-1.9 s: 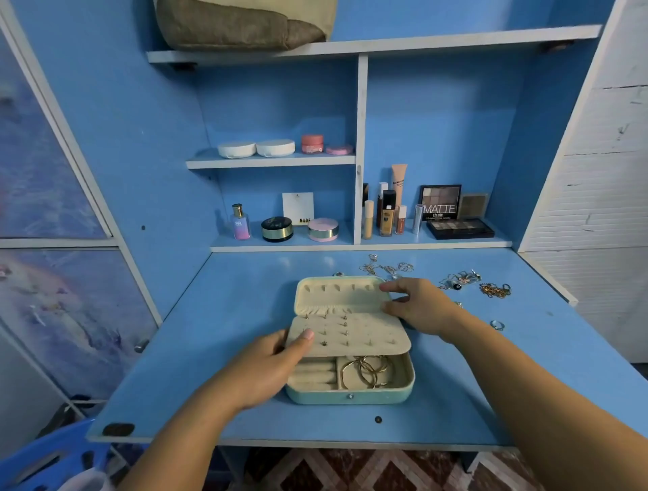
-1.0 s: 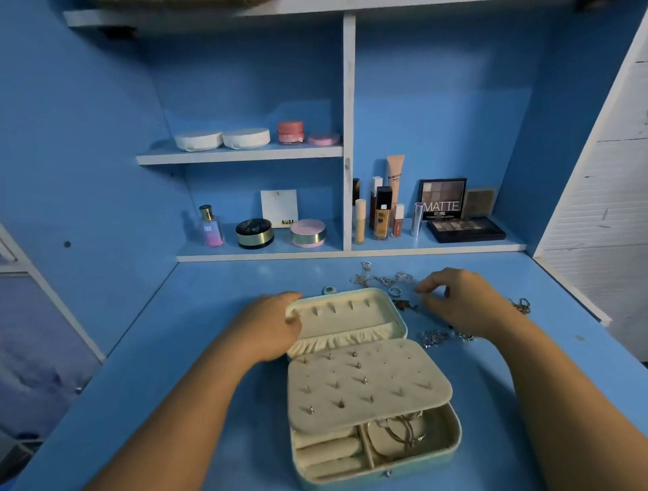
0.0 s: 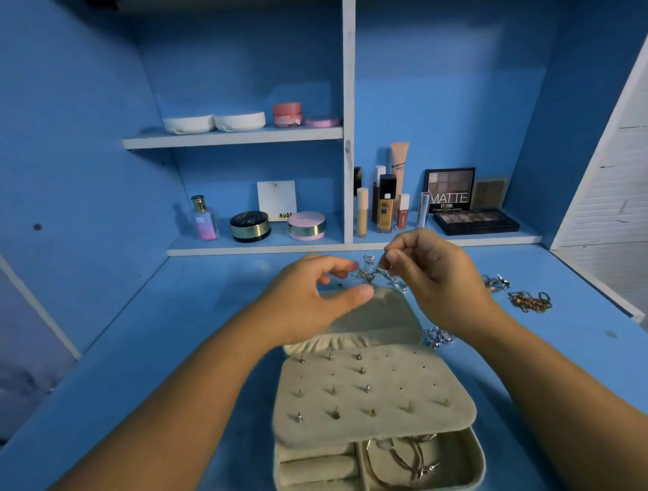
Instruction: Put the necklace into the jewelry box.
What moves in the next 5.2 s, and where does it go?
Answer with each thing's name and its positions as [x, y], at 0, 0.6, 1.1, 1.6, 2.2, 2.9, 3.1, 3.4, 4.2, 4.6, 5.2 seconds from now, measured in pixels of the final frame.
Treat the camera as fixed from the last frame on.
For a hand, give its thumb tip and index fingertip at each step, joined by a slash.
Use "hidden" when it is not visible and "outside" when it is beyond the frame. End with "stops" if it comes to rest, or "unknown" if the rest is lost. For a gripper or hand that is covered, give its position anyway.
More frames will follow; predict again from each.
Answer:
dark gold chain: [390, 277] [367, 295] [357, 316] [370, 307] [372, 310] [373, 309] [374, 313] [374, 313] [367, 304] [377, 323] hidden
left hand: [369, 288]/[361, 265] [366, 296]/[367, 296] [349, 272]/[356, 270] [348, 270]/[351, 266] [348, 301]/[355, 298] [353, 304]/[360, 304] [355, 307]/[361, 304] [357, 308]/[362, 307] [362, 292]/[370, 290] [356, 330]/[349, 325] [354, 332]/[346, 335]
right hand: [386, 251]/[385, 256] [374, 266]/[374, 268] [375, 290]/[357, 288] [389, 257]/[376, 261] [399, 284]/[386, 286] [399, 282]/[383, 289] [395, 288]/[384, 294] [394, 290]/[386, 296] [365, 321]/[356, 311] [379, 317]/[368, 306] [380, 325]/[387, 330]

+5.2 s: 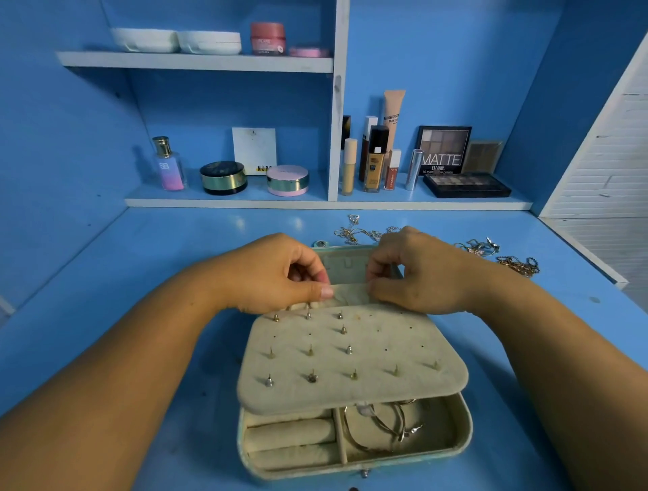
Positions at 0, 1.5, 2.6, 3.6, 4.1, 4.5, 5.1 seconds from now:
silver necklace with blue pendant: hidden [418, 301] [369, 222] [364, 244] [356, 277] [345, 279] [324, 259]
left hand: [335, 291]/[327, 294] [339, 282]/[328, 237] [352, 263]/[350, 235] [319, 214]/[327, 225] [308, 200]/[312, 214] [298, 196]/[308, 208] [279, 166]/[289, 168]
right hand: [365, 284]/[372, 289] [409, 291]/[417, 298] [375, 208]/[362, 191] [363, 237]/[353, 223] [377, 221]/[364, 213] [415, 189]/[401, 187] [403, 204]/[384, 194]

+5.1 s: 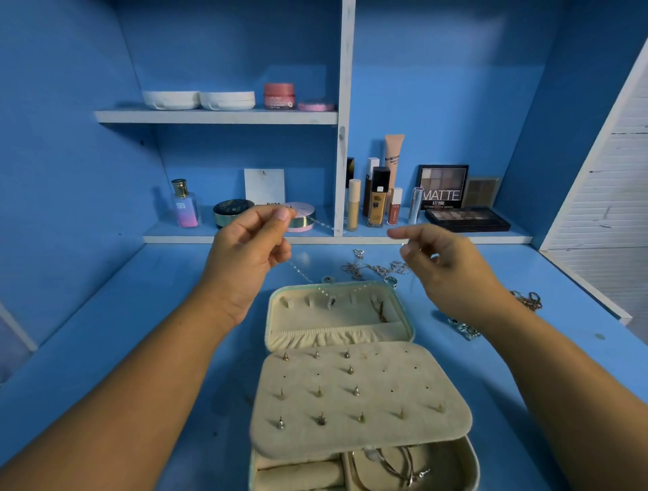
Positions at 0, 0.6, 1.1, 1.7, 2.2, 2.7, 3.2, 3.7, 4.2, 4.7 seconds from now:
silver necklace with blue pendant: [331, 298] [330, 311] [336, 286] [343, 260] [366, 251] [342, 289] [329, 283] [324, 267] [315, 283] [326, 293]
left hand: [288, 211]/[298, 213] [332, 270]/[323, 270] [380, 315]/[377, 294] [329, 261]/[332, 271] [309, 233]/[313, 245] [351, 267]/[357, 268] [330, 254]/[337, 264] [306, 256]/[303, 273] [307, 270]/[305, 280] [320, 286]/[317, 297]
right hand: [405, 243]/[387, 234] [393, 230]/[383, 244] [352, 264]/[352, 264] [426, 219]/[421, 234] [425, 252]/[423, 269] [335, 294]/[332, 283] [379, 246]/[369, 262] [371, 268]/[370, 268] [363, 286]/[348, 285] [364, 286]/[349, 284]

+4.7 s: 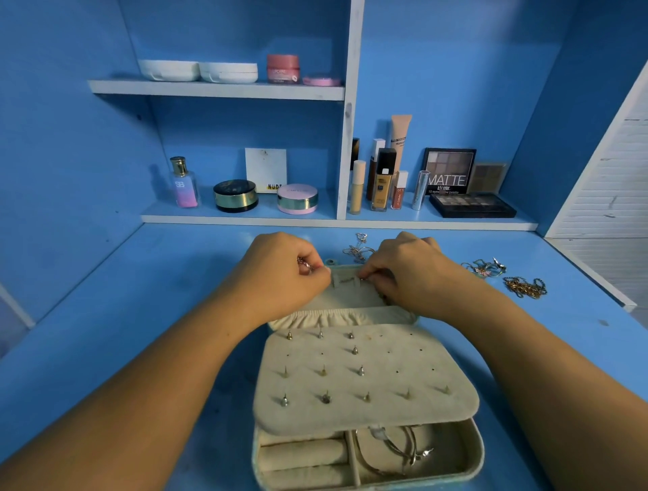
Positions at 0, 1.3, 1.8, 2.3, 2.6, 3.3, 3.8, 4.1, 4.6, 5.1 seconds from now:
silver necklace with blue pendant: [329, 275] [324, 277] [326, 284] [333, 286] [355, 296] [350, 299] [347, 288] [345, 289] [356, 292] [356, 292]
left hand: [323, 267]/[320, 278] [348, 286]/[343, 293] [330, 271]/[337, 271] [340, 293]/[343, 278] [346, 306]/[352, 284] [342, 321]/[329, 313] [335, 311]/[330, 312] [335, 310]/[329, 311] [338, 316]/[326, 313] [346, 312]/[338, 256]
right hand: [368, 269]/[353, 267] [373, 293]/[358, 289] [377, 309]/[367, 302] [390, 281]/[362, 262] [353, 304]/[343, 293] [363, 313]/[353, 299] [357, 288]/[365, 303] [363, 287]/[354, 304] [361, 299]/[350, 300] [410, 255]/[405, 251]

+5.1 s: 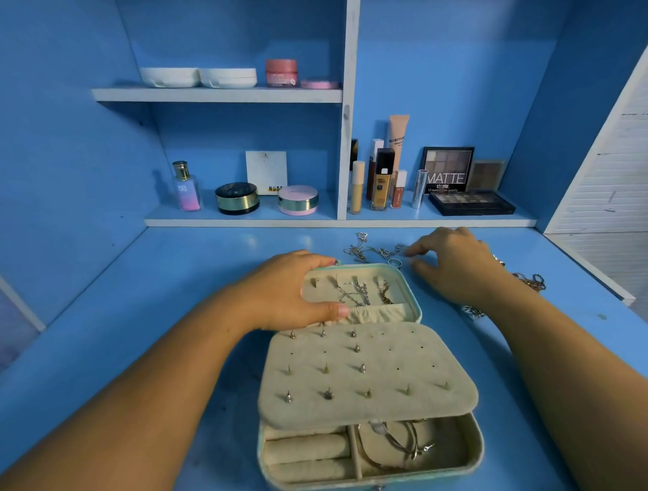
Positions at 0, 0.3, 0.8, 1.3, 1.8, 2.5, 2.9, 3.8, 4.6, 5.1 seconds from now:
thin silver pendant necklace: [401, 249] [405, 250] [414, 241] [379, 246] [355, 249] [334, 228] [340, 232] [338, 224] [379, 244] [384, 246]
left hand: [348, 310]/[339, 255] [349, 308]/[341, 255] [351, 309]/[339, 255] [361, 275]/[363, 233] [335, 251]/[344, 261] [303, 215]/[310, 216] [295, 208]/[297, 209] [345, 227]/[343, 226] [352, 272]/[352, 251] [339, 278]/[337, 259]
right hand: [410, 254]/[405, 249] [408, 248]/[407, 248] [424, 217]/[424, 226] [384, 226]/[371, 215] [367, 249]/[355, 244] [373, 250]/[365, 249] [401, 221]/[396, 229] [343, 265]/[339, 271] [372, 236]/[368, 240] [380, 221]/[379, 221]

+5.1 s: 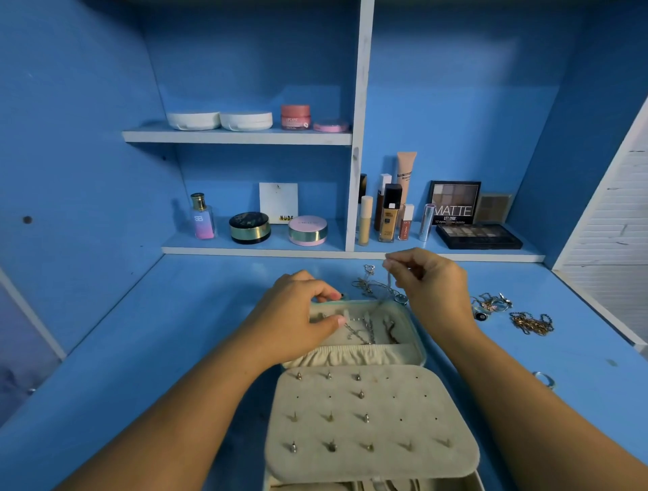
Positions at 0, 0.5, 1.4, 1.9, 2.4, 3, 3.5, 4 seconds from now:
thin silver pendant necklace: [389, 291] [374, 281] [354, 288] [358, 296] [340, 292] [337, 308] [344, 324] [341, 347]
left hand: [345, 315]/[344, 295] [346, 317]/[343, 295] [353, 292]/[358, 295] [353, 300]/[366, 306] [330, 295]/[334, 305] [324, 305]/[321, 319] [340, 327]/[336, 340] [335, 333]/[345, 327]
right hand: [386, 259]/[385, 260] [384, 259]/[378, 260] [354, 277]/[353, 279] [355, 277]/[352, 279] [357, 279]/[359, 292] [346, 301]/[368, 313] [351, 309]/[343, 306] [364, 329]/[348, 320]

